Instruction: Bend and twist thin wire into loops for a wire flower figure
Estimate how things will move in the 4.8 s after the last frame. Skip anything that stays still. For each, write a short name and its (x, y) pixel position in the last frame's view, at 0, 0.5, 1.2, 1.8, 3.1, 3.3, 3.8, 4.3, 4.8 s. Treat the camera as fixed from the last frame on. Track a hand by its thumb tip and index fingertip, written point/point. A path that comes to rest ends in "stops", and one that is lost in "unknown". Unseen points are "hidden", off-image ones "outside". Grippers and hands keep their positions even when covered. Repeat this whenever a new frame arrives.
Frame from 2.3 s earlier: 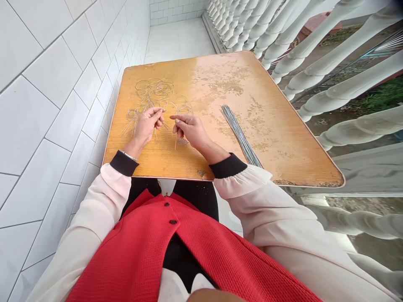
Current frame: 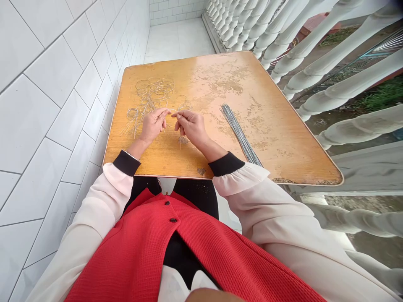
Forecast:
thin silver wire loop: (176, 120) (177, 116) (172, 118) (173, 121) (160, 116) (160, 115) (154, 107) (150, 107) (152, 102)
left hand: (168, 111)/(172, 115) (171, 113)/(175, 118) (164, 104)/(170, 109) (171, 109)/(174, 117) (169, 115)/(170, 117) (169, 115)/(168, 116) (164, 108)/(164, 112) (165, 107)/(167, 114) (166, 108)/(166, 115)
right hand: (173, 113)/(172, 121) (174, 112)/(177, 122) (173, 114)/(172, 119) (172, 116)/(173, 123) (162, 125)/(165, 130) (162, 126)/(165, 130) (166, 131)/(165, 130) (171, 126)/(167, 129) (170, 126)/(167, 129)

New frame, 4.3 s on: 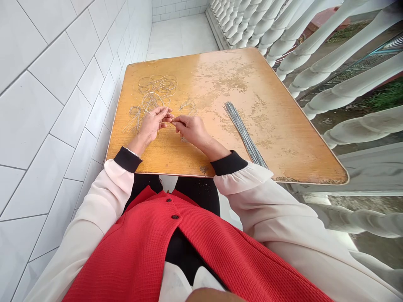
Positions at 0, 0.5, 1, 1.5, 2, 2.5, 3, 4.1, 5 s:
thin silver wire loop: (153, 104) (154, 99) (161, 99) (160, 98) (181, 122) (183, 121) (183, 121) (177, 124) (178, 122)
left hand: (168, 105)/(170, 111) (169, 105)/(169, 113) (173, 111)/(171, 118) (170, 110)/(171, 116) (179, 125)/(180, 130) (178, 129)/(177, 129) (182, 126)/(179, 128) (171, 105)/(172, 112) (171, 105)/(171, 112)
right hand: (174, 124)/(170, 127) (173, 124)/(169, 127) (178, 120)/(176, 124) (182, 117)/(179, 119) (182, 105)/(182, 111) (186, 103)/(186, 110) (187, 100)/(187, 108) (175, 115)/(177, 116) (178, 109)/(179, 114)

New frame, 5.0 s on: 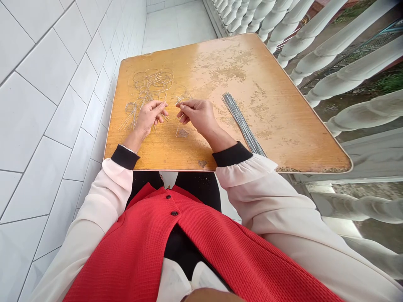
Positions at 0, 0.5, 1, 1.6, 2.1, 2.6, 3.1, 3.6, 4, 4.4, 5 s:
left hand: (167, 100)/(167, 107) (167, 104)/(168, 109) (166, 103)/(169, 106) (165, 102)/(166, 107) (166, 101)/(167, 104) (162, 101)/(166, 103) (165, 100)/(167, 102) (162, 100)/(165, 101) (163, 99)/(167, 102) (174, 108)/(174, 110) (172, 113)/(173, 114)
right hand: (174, 104)/(176, 109) (174, 105)/(174, 107) (176, 104)/(177, 106) (173, 110)/(173, 113) (170, 109)/(171, 115) (167, 112)/(170, 118) (166, 111)/(171, 119) (168, 112)/(169, 118) (170, 110)/(170, 115) (173, 105)/(172, 111) (176, 108)/(173, 112)

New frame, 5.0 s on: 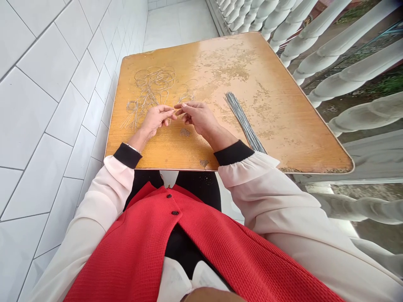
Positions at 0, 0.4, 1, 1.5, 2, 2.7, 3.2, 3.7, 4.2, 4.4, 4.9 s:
thin silver wire loop: (176, 115) (160, 100) (156, 95) (155, 93) (155, 93) (151, 97) (146, 93) (151, 94) (153, 94) (154, 94) (160, 96)
left hand: (174, 111)/(175, 112) (165, 105)/(167, 105) (164, 102)/(166, 106) (165, 102)/(167, 106) (166, 100)/(167, 105) (168, 104)/(169, 104) (166, 103)/(165, 104) (167, 102)/(167, 104) (167, 108)/(167, 109) (167, 109)/(167, 110) (167, 114)/(167, 115)
right hand: (178, 107)/(175, 110) (168, 120)/(164, 121) (167, 115)/(174, 121) (169, 116)/(171, 119) (169, 116)/(169, 125) (173, 117)/(169, 121) (168, 114)/(170, 118) (170, 116)/(170, 121) (171, 120)/(168, 124) (173, 119)/(168, 123) (178, 113)/(176, 118)

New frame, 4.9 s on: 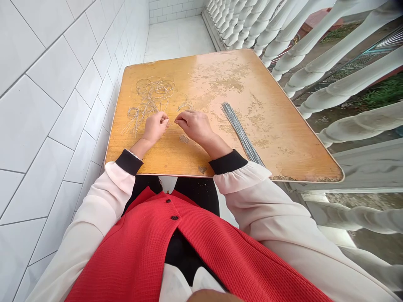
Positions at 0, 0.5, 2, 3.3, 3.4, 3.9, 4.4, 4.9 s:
thin silver wire loop: (161, 104) (161, 104) (159, 102) (160, 102) (165, 102) (168, 102) (181, 120) (183, 120)
left hand: (167, 121)/(167, 122) (165, 120)/(166, 121) (163, 120)/(165, 119) (167, 122)/(169, 122) (166, 123)/(170, 123) (169, 123)/(172, 122) (178, 130)/(179, 130) (179, 130)/(180, 127)
right hand: (177, 121)/(175, 125) (173, 123)/(175, 118) (175, 124)/(173, 127) (174, 124)/(177, 126) (173, 124)/(177, 126) (184, 101)/(182, 110) (185, 99)/(185, 109) (189, 102)/(188, 107)

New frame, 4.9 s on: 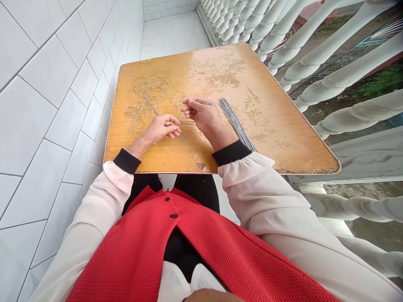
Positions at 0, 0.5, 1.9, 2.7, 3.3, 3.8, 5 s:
thin silver wire loop: (180, 117) (180, 117) (144, 116) (139, 119) stops
thin silver wire loop: hidden hidden (182, 107) (182, 108) (182, 107) (181, 104) (174, 91)
left hand: (176, 128)/(177, 125) (173, 126)/(174, 125) (165, 116)/(165, 117) (171, 116)/(171, 118) (174, 116)/(173, 118) (175, 117)/(174, 117) (174, 115)/(173, 114)
right hand: (185, 99)/(185, 104) (189, 96)/(189, 104) (180, 129)/(178, 133) (183, 123)/(179, 128) (182, 122)/(178, 127) (182, 122)/(177, 126) (179, 122)/(181, 128)

